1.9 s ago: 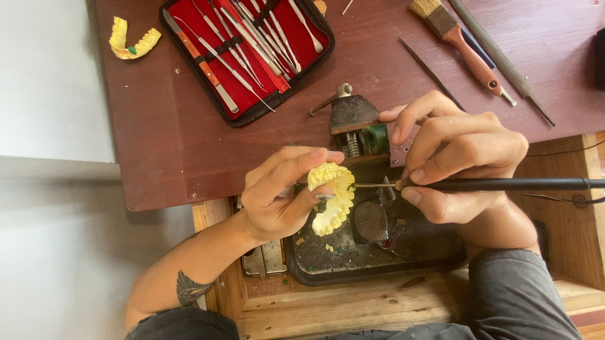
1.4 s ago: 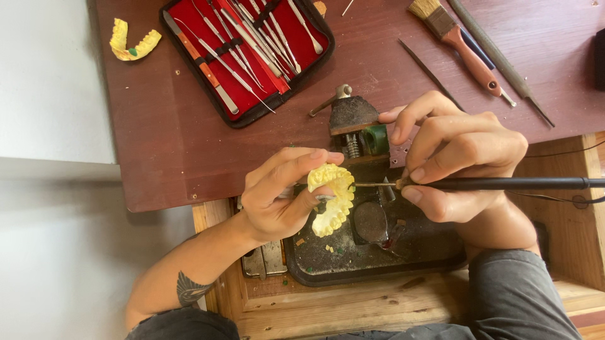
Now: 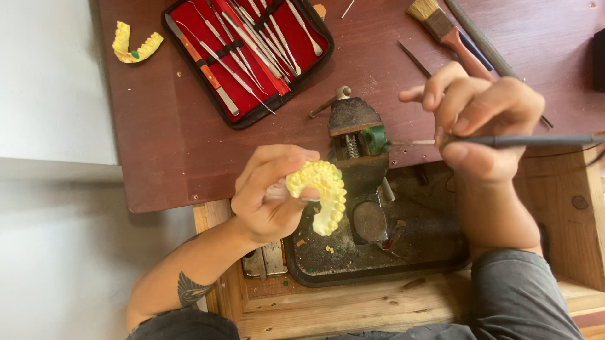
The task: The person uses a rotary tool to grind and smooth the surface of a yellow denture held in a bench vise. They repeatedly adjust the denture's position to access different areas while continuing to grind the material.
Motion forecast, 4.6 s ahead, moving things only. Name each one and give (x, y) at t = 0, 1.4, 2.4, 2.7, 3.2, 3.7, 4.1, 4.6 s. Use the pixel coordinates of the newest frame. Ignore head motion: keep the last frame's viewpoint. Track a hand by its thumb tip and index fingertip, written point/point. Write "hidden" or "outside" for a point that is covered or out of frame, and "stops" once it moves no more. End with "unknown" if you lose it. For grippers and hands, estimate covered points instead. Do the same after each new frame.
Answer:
yellow full-arch dental model: (327, 189) (339, 194) stops
black corded pen tool: (501, 141) (491, 110) stops
left hand: (313, 192)/(300, 163) (340, 212)/(315, 183) (342, 213)/(317, 188) stops
right hand: (448, 147)/(463, 131) (443, 126)/(454, 112) stops

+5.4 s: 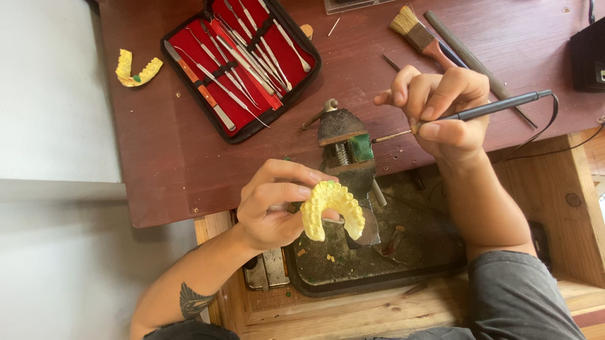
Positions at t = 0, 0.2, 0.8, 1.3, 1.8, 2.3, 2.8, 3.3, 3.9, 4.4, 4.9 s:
black corded pen tool: (467, 114) (471, 113) (449, 177) (448, 174) (447, 173) (447, 172) (447, 174) (448, 175) (447, 175) stops
left hand: (333, 217)/(306, 195) (331, 217)/(306, 196) (332, 214)/(305, 193) (328, 203)/(306, 181) (329, 203)/(305, 181) (326, 203)/(305, 181) (325, 204)/(305, 180) (330, 206)/(305, 182) (329, 207)/(304, 183) (329, 210)/(302, 186) (329, 210)/(299, 188)
right hand: (423, 131)/(433, 118) (431, 130)/(439, 116) (383, 187)/(403, 177) (385, 183)/(404, 174) (384, 183)/(402, 174) stops

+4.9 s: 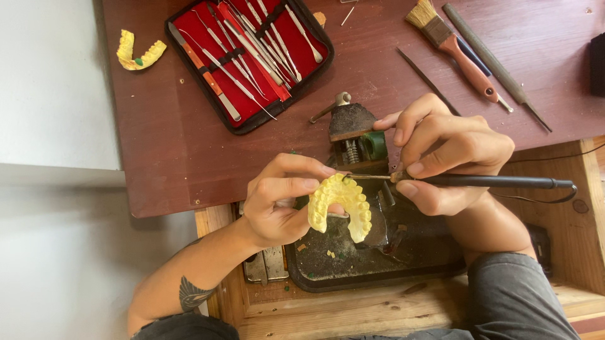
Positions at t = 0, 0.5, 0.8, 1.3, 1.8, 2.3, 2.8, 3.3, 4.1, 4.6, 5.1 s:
black corded pen tool: (463, 180) (463, 181) (463, 183) (464, 181) (465, 181) (465, 180) (467, 179) (468, 178) (469, 180) (489, 160) (491, 116)
left hand: (339, 210)/(311, 186) (339, 211)/(313, 189) (339, 213)/(314, 191) (339, 212)/(314, 192) (340, 211)/(314, 192) (341, 211)/(314, 191) (339, 210)/(313, 188) (340, 209)/(313, 187) (340, 211)/(313, 187) (337, 206)/(314, 186) (319, 197)/(309, 169)
right hand: (397, 181)/(418, 175) (397, 180)/(418, 174) (397, 181)/(418, 177) (399, 179)/(420, 175) (400, 179)/(419, 175) (400, 178)/(419, 173) (402, 177)/(422, 172) (403, 177)/(422, 172) (403, 179)/(423, 172) (435, 168)/(449, 155) (446, 134)/(455, 119)

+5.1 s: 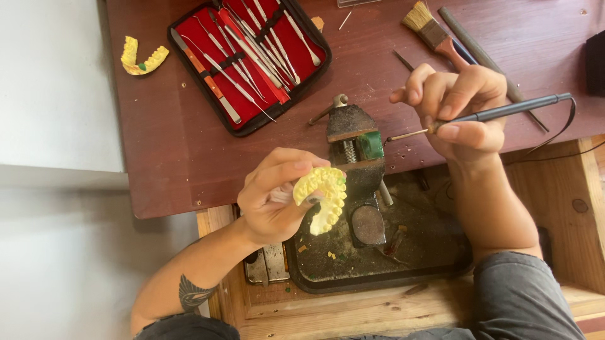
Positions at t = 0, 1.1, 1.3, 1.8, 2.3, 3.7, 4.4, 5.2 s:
yellow full-arch dental model: (328, 191) (321, 180) (324, 184) (333, 186) stops
left hand: (317, 195)/(306, 168) (302, 181)/(296, 158) (299, 204)/(297, 166) (323, 224)/(312, 172) (330, 222)/(308, 161) (321, 224)/(305, 158) (324, 219)/(305, 155) (327, 214)/(304, 152)

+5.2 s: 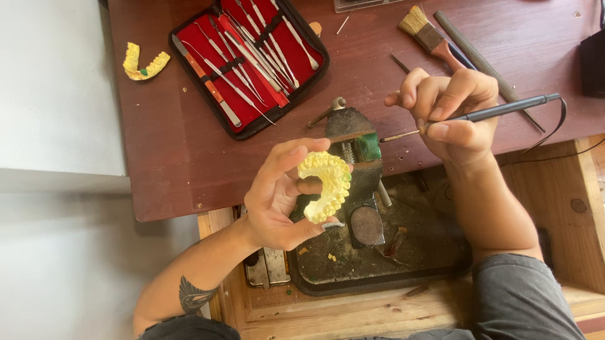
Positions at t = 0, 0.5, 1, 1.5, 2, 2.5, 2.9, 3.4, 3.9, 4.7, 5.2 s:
black corded pen tool: (475, 116) (475, 116) (474, 116) (475, 116) (475, 116) (492, 154) (461, 186) stops
left hand: (325, 214)/(302, 153) (329, 215)/(302, 150) (329, 216)/(302, 151) (331, 217)/(302, 150) (331, 216)/(302, 151) (321, 209)/(298, 148) (304, 208)/(314, 167) (306, 210)/(318, 177) stops
right hand: (431, 131)/(441, 118) (430, 132)/(440, 118) (431, 132)/(441, 118) (432, 132)/(444, 118) (430, 132)/(442, 118) (435, 167)/(450, 155) (400, 189)/(420, 180) (399, 189)/(419, 184) (399, 192)/(420, 185) (395, 189)/(416, 184) (395, 185)/(415, 183)

